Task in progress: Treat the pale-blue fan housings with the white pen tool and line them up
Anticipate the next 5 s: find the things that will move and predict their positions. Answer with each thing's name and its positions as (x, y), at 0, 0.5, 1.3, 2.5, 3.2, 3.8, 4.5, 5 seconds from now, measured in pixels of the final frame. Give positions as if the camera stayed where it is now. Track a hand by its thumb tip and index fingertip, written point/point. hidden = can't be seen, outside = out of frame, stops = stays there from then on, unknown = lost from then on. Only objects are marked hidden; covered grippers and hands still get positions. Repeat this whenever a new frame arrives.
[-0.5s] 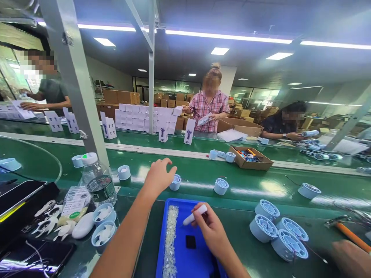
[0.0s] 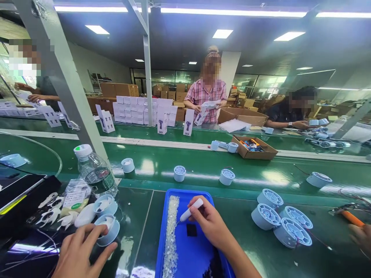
white pen tool: (191, 210) (192, 208) (214, 213) (217, 189) (207, 188) (212, 180) (193, 200) (198, 202)
pale-blue fan housing: (107, 229) (117, 220) (182, 149) (200, 160) (211, 165) (188, 155) (189, 172) (189, 172)
pale-blue fan housing: (128, 164) (128, 164) (128, 164) (128, 164) (128, 164) (128, 164) (163, 161) (163, 148)
left hand: (111, 239)/(108, 231) (119, 218)/(114, 215) (184, 139)/(177, 143) (204, 158)/(196, 161) (202, 154)/(194, 168) (191, 164)/(185, 157) (166, 166)/(164, 158) (170, 151)/(165, 143)
right hand: (191, 206)/(190, 209) (191, 206)/(193, 211) (206, 202)/(215, 216) (216, 189)/(213, 186) (208, 192)/(201, 201) (214, 186)/(208, 187) (194, 197)/(191, 198) (197, 198)/(198, 203)

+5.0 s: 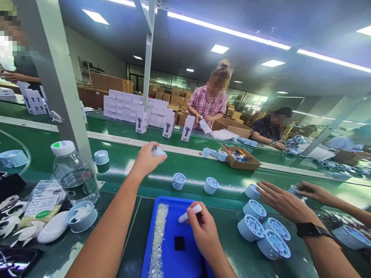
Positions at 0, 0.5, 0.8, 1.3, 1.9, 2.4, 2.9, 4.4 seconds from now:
white pen tool: (190, 213) (211, 220) (212, 219) (211, 220) (209, 220) (210, 223) (200, 223) (215, 200)
pale-blue fan housing: (158, 152) (165, 154) (166, 156) (166, 160) (164, 161) (166, 161) (160, 160) (228, 173)
left hand: (165, 155)/(160, 147) (169, 151)/(159, 147) (171, 152)/(161, 149) (173, 155)/(164, 150) (174, 155)/(165, 151) (174, 155)/(165, 150) (173, 148)/(168, 150) (201, 171)/(193, 171)
right hand: (189, 208)/(189, 214) (204, 207)/(214, 224) (206, 206)/(214, 223) (205, 209)/(214, 226) (202, 209)/(211, 226) (205, 210)/(213, 226) (196, 212)/(203, 228) (215, 200)/(211, 196)

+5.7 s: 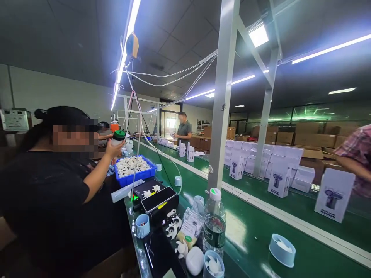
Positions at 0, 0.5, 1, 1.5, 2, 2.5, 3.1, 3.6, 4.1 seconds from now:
pale-blue fan housing: (282, 249) (282, 249) (315, 251) (338, 258) outside outside outside outside hidden

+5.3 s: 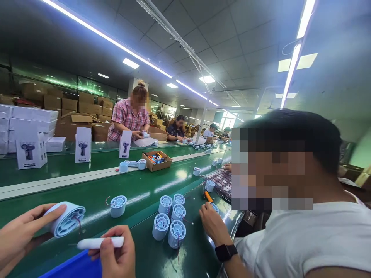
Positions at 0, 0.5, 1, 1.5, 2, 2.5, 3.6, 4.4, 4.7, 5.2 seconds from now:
white pen tool: (101, 243) (102, 235) (110, 238) (108, 243) (82, 264) (80, 264) hidden (82, 263) outside outside
pale-blue fan housing: hidden hidden (61, 224) (38, 244) (31, 250) (29, 261) outside outside stops
pale-blue fan housing: outside outside outside outside outside outside outside outside (47, 244) (48, 226)
right hand: (201, 211)/(205, 217) (200, 212)/(207, 218) (116, 234)/(115, 233) (108, 243)/(110, 238) (81, 266)/outside (85, 264)/outside unknown

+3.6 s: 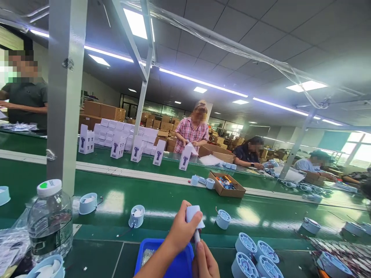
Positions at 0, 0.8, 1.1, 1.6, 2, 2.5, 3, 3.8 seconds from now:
white pen tool: hidden (187, 239) (183, 255) (174, 267) (174, 272) (177, 273) (174, 274) (198, 262)
pale-blue fan housing: (195, 216) (171, 218) stops
pale-blue fan housing: (137, 216) (150, 212) (153, 211) (157, 201) (157, 204) stops
left hand: (200, 208)/(193, 211) (167, 222)/(169, 199) (153, 222)/(156, 209) (160, 208)/(160, 197) stops

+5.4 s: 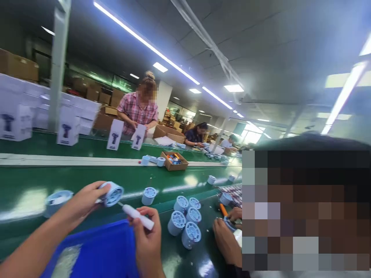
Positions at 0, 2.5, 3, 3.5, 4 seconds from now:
white pen tool: (138, 217) hidden (124, 216) (108, 248) (94, 261)
pale-blue fan housing: (112, 194) hidden (92, 204) stops
pale-blue fan housing: (58, 202) (58, 202) (58, 202) (92, 184) (83, 178)

